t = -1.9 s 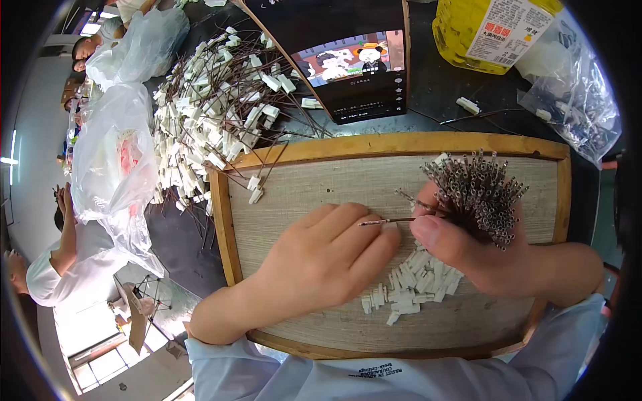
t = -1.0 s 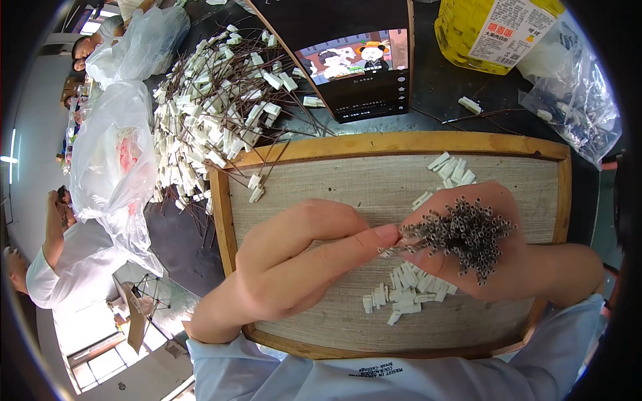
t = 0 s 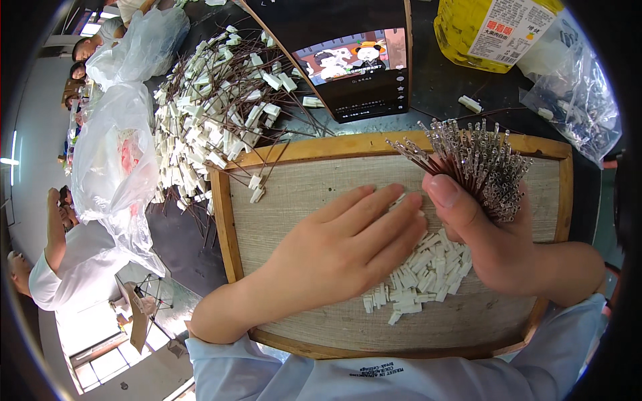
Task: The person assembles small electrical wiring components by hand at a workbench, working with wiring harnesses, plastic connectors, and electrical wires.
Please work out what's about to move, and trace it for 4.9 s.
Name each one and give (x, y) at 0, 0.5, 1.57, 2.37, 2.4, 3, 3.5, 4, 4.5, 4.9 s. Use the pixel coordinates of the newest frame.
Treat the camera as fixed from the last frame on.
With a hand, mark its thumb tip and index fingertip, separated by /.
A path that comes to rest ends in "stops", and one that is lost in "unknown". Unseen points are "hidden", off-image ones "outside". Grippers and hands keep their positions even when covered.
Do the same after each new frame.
bundle of brown wires with metal terminals: (475, 170) (475, 197) (474, 229) (482, 172) (480, 174) (490, 196) (482, 215) (476, 177) (473, 171) (481, 198)
white plastic connector: hidden (329, 199) (376, 244) hidden hidden hidden hidden hidden hidden hidden
white plastic connector: hidden (397, 221) (397, 221) (374, 218) (373, 218) (355, 216) (374, 237) (228, 163) hidden hidden
white plastic connector: hidden (394, 198) (394, 198) (394, 198) (394, 198) (394, 198) (394, 198) (394, 198) (403, 198) (355, 216)
left hand: (387, 251)/(413, 223) (339, 218)/(350, 190) (359, 254)/(370, 228) (370, 223)/(385, 194) (366, 220)/(381, 192) (354, 232)/(351, 185) (374, 253)/(388, 225) (249, 170)/(231, 135) (377, 236)/(399, 211) (344, 229)/(338, 185)
right hand: (438, 186)/(426, 182) (428, 212)/(423, 195) (420, 256)/(418, 238) (437, 189)/(432, 189) (435, 192)/(432, 190) (429, 207)/(423, 210) (414, 235)/(416, 229) (419, 201)/(408, 193) (436, 189)/(428, 183) (420, 227)/(419, 215)

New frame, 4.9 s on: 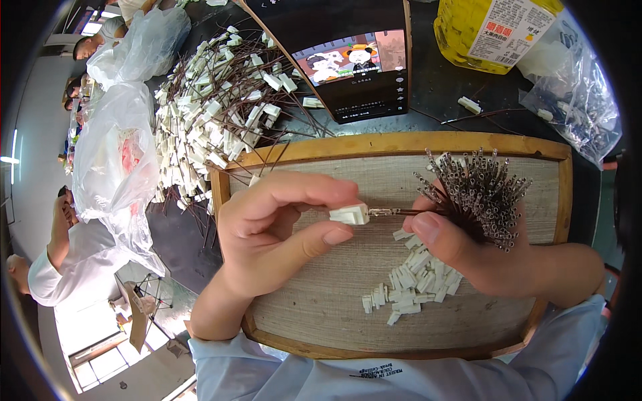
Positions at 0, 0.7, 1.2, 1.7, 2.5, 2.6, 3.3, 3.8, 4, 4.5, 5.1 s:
bundle of brown wires with metal terminals: (478, 198) (453, 220) (467, 177) (470, 191) (462, 192) (466, 178) (478, 187) (482, 197) (476, 210) (468, 202) (467, 175)
white plastic connector: (349, 215) (377, 238) hidden hidden hidden hidden hidden hidden hidden hidden hidden
white plastic connector: (402, 234) (402, 234) (402, 234) (349, 205) (307, 193) hidden hidden hidden hidden hidden hidden
white plastic connector: hidden hidden hidden hidden hidden hidden hidden (344, 230) (363, 243) (334, 230) hidden
left hand: (339, 228)/(333, 185) (360, 255)/(371, 233) (375, 257)/(402, 228) (352, 216)/(355, 193) (304, 200)/(301, 169) (213, 150)/(195, 132) (352, 229)/(358, 206) (354, 252)/(345, 216) (363, 264)/(360, 232) (335, 228)/(332, 209) (386, 261)/(410, 241)
right hand: (416, 227)/(415, 215) (404, 260)/(402, 246) (425, 190)/(423, 199) (424, 202)/(423, 192) (407, 217)/(400, 215) (420, 196)/(402, 192) (425, 213)/(429, 208) (416, 225)/(417, 215) (411, 233)/(414, 230) (404, 238)/(412, 239) (432, 189)/(420, 189)

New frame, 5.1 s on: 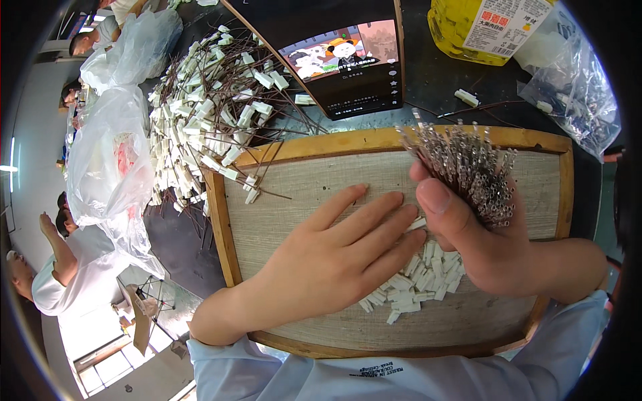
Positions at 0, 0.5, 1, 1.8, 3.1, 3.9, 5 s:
bundle of brown wires with metal terminals: (465, 172) (473, 182) (478, 195) (474, 167) (468, 214) (458, 182) (465, 207)
white plastic connector: hidden (348, 202) (351, 224) hidden hidden hidden hidden
white plastic connector: hidden (411, 244) (411, 244) (411, 244) (362, 228) hidden hidden
white plastic connector: hidden (389, 268) (389, 268) (389, 268) (389, 268) (387, 267) (375, 248)
left hand: (383, 260)/(407, 240) (342, 212)/(340, 180) (340, 235)/(350, 202) (236, 177)/(231, 147) (339, 247)/(341, 228) (369, 293)/(392, 269) (359, 266)/(363, 245)
right hand: (428, 188)/(416, 188) (421, 214)/(419, 211) (409, 226)/(415, 231) (433, 177)/(416, 173) (414, 230)/(411, 229) (416, 203)/(411, 192) (406, 237)/(405, 239)

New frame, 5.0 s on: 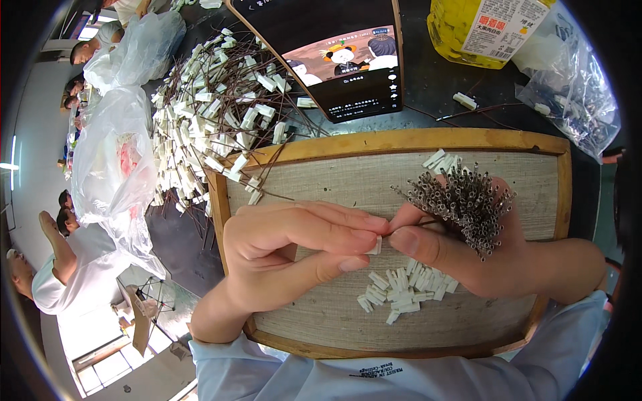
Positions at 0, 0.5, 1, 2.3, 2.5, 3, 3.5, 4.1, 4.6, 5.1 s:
bundle of brown wires with metal terminals: (461, 206) (462, 163) (477, 170) (455, 215) (457, 209) (459, 158) (448, 179) (459, 200) (445, 212) (451, 177)
white plastic connector: hidden hidden hidden hidden hidden hidden (357, 222) (350, 226) (369, 240) hidden
left hand: (357, 263)/(361, 242) (299, 212)/(301, 170) (364, 279)/(378, 262) (343, 231)/(351, 214) (347, 239)/(354, 215) (360, 276)/(382, 260) (355, 234)/(358, 217) (341, 241)/(341, 214) (346, 252)/(347, 241) (376, 292)/(401, 280)
right hand: (403, 234)/(403, 237) (418, 185)/(406, 174) (422, 195)/(421, 195) (408, 238)/(406, 233) (402, 239)/(400, 233) (424, 177)/(414, 179) (413, 203)/(411, 200) (407, 231)/(413, 230) (395, 249)/(393, 242) (416, 199)/(409, 201)

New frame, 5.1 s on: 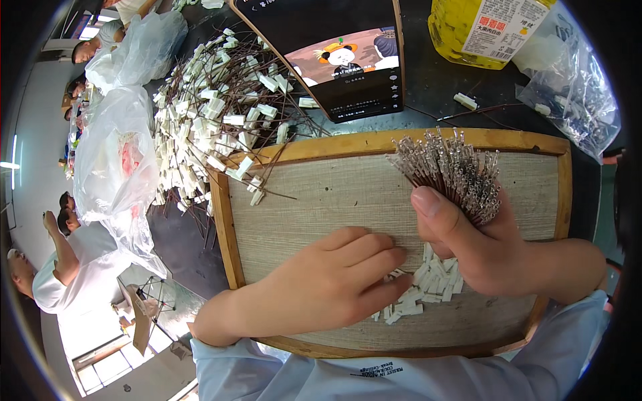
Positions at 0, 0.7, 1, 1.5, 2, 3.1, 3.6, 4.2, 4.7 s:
bundle of brown wires with metal terminals: (451, 177) (475, 192) (476, 199) (464, 209) (450, 183) (447, 210) (447, 209) (446, 208) (449, 190)
white plastic connector: hidden (349, 227) (342, 235) (368, 242) hidden hidden hidden hidden hidden
white plastic connector: hidden hidden (369, 288) (369, 288) (369, 288) (352, 233) (348, 228) (364, 246) (306, 223)
left hand: (378, 291)/(403, 279) (344, 244)/(347, 217) (342, 251)/(339, 223) (353, 254)/(358, 229) (216, 162)/(207, 131) (349, 252)/(352, 213) (357, 243)/(353, 214) (367, 266)/(356, 234) (305, 217)/(293, 207)
right hand: (417, 198)/(411, 201) (412, 224)/(416, 222) (410, 235)/(412, 236) (407, 238)/(406, 235) (401, 215)/(393, 189) (410, 238)/(400, 240) (408, 242)/(398, 235) (407, 239)/(408, 244) (407, 216)/(403, 218)

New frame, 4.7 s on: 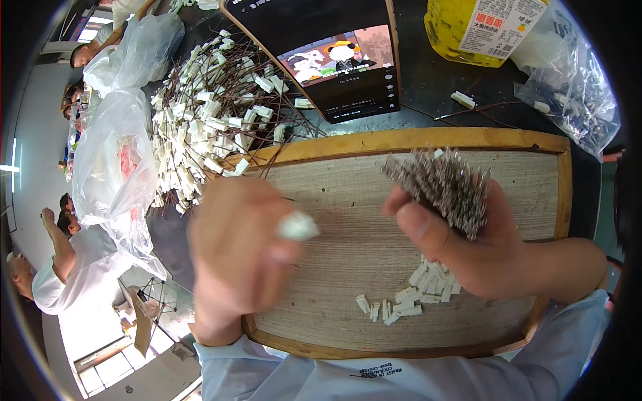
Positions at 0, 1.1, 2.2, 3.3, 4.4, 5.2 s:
bundle of brown wires with metal terminals: (443, 190) (465, 199) (443, 198) (462, 182) (451, 232) (457, 171)
white plastic connector: (363, 303) (334, 224) (277, 229) hidden hidden hidden
white plastic connector: hidden hidden hidden (340, 210) (364, 252) hidden
left hand: (295, 221)/(284, 211) (327, 246)/(312, 218) (282, 241)/(261, 194) (328, 223)/(339, 198) (348, 261)/(348, 240) (374, 281)/(400, 267)
right hand: (400, 219)/(396, 220) (412, 246)/(411, 232) (391, 237)/(389, 233) (413, 214)/(413, 218) (400, 262)/(405, 257) (421, 188)/(405, 179)

